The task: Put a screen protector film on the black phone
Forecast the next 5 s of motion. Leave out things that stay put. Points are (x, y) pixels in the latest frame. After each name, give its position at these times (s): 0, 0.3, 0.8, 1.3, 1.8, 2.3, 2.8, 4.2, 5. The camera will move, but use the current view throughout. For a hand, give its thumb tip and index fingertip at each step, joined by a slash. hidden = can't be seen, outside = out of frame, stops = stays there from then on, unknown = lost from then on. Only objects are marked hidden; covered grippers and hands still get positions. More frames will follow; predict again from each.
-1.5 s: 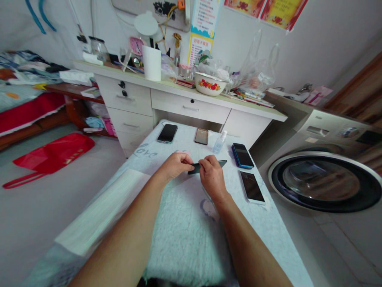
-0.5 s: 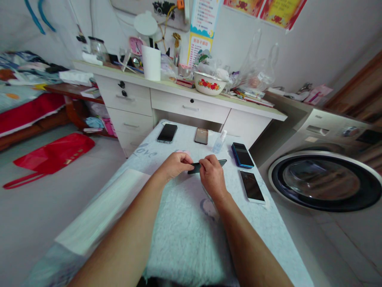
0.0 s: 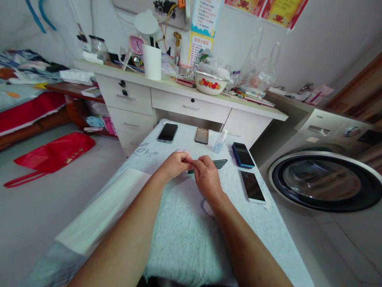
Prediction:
right hand: (196, 166)/(190, 164) (204, 165)/(198, 164) (197, 165)/(191, 164) (200, 165)/(194, 166) (195, 165)/(189, 164) (208, 164)/(202, 164) (220, 161)/(214, 160) (229, 161)/(224, 158) (226, 162)/(223, 160)

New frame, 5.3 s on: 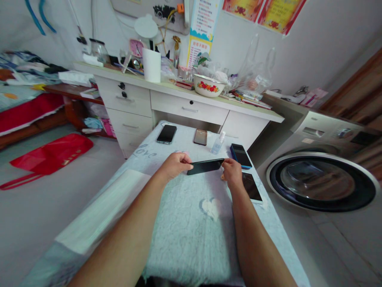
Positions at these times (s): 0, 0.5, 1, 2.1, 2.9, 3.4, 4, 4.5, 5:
black phone: (205, 166) (208, 162) (208, 160) (202, 160) stops
left hand: (192, 168)/(190, 165) (192, 166)/(192, 164) (190, 166)/(191, 165) (201, 164)/(200, 161) stops
right hand: (224, 165)/(220, 162) (231, 158)/(228, 154) (229, 156)/(224, 151) (213, 161)/(207, 155) (210, 162)/(203, 156) (212, 162)/(205, 156) (207, 165)/(199, 158) (217, 159)/(211, 154) (209, 164)/(201, 157)

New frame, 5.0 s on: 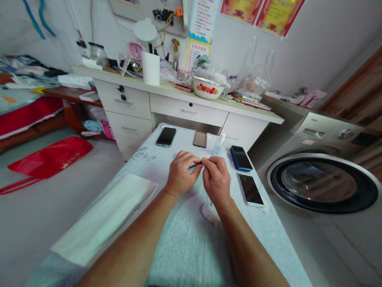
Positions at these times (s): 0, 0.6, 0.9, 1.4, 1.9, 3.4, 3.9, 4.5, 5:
right hand: (208, 167)/(201, 161) (218, 162)/(211, 157) (210, 167)/(203, 160) (218, 162)/(211, 157) (214, 164)/(207, 159) (218, 162)/(212, 157) (222, 160)/(217, 157) (221, 161)/(215, 157) (217, 165)/(211, 161)

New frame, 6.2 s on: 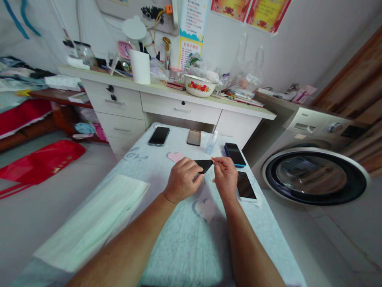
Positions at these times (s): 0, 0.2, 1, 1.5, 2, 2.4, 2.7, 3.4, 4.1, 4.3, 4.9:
black phone: (199, 166) (195, 169) (190, 172) (190, 174) stops
left hand: (202, 174)/(203, 173) (204, 178)/(205, 178) (205, 186)/(203, 183) (202, 184)/(201, 179) (193, 184)/(191, 166) (193, 186)/(189, 170) (197, 187)/(188, 173) (194, 188)/(188, 175) (193, 188)/(190, 172) (193, 188)/(190, 172) (191, 183)/(188, 169)
right hand: (216, 162)/(213, 161) (214, 163)/(213, 163) (211, 170)/(209, 171) (210, 173)/(207, 175) (209, 173)/(206, 174) (207, 177)/(202, 178) (207, 175)/(202, 175) (200, 176)/(196, 177) (202, 170)/(200, 174) (199, 173)/(195, 175) (200, 172)/(198, 169)

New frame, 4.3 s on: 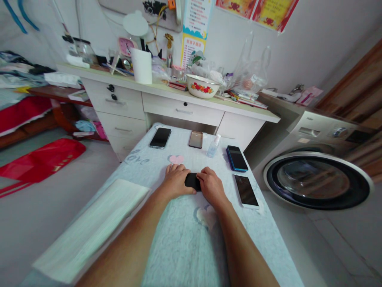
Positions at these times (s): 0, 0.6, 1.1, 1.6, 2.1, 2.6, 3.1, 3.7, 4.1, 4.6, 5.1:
left hand: (195, 193)/(191, 176) (193, 188)/(190, 173) (184, 188)/(180, 176) (183, 189)/(176, 173) stops
right hand: (201, 178)/(196, 179) (202, 176)/(199, 173) (198, 177)/(196, 178) (204, 175)/(201, 175) (204, 180)/(198, 177) (207, 184)/(200, 177) (210, 184)/(200, 180) (207, 186)/(202, 180) (205, 185)/(202, 180) (207, 186)/(204, 181) (202, 191)/(196, 186)

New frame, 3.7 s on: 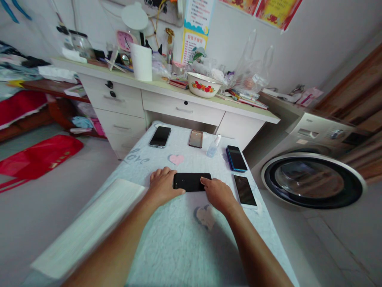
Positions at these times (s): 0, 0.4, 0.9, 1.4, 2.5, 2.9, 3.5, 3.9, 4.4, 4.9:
right hand: (207, 186)/(201, 179) (204, 185)/(202, 180) (207, 186)/(203, 181) (201, 191)/(196, 185) (206, 187)/(203, 185) (201, 190)/(196, 185) (203, 188)/(199, 184) (203, 188)/(198, 183) (211, 185)/(207, 184) (211, 178)/(208, 179)

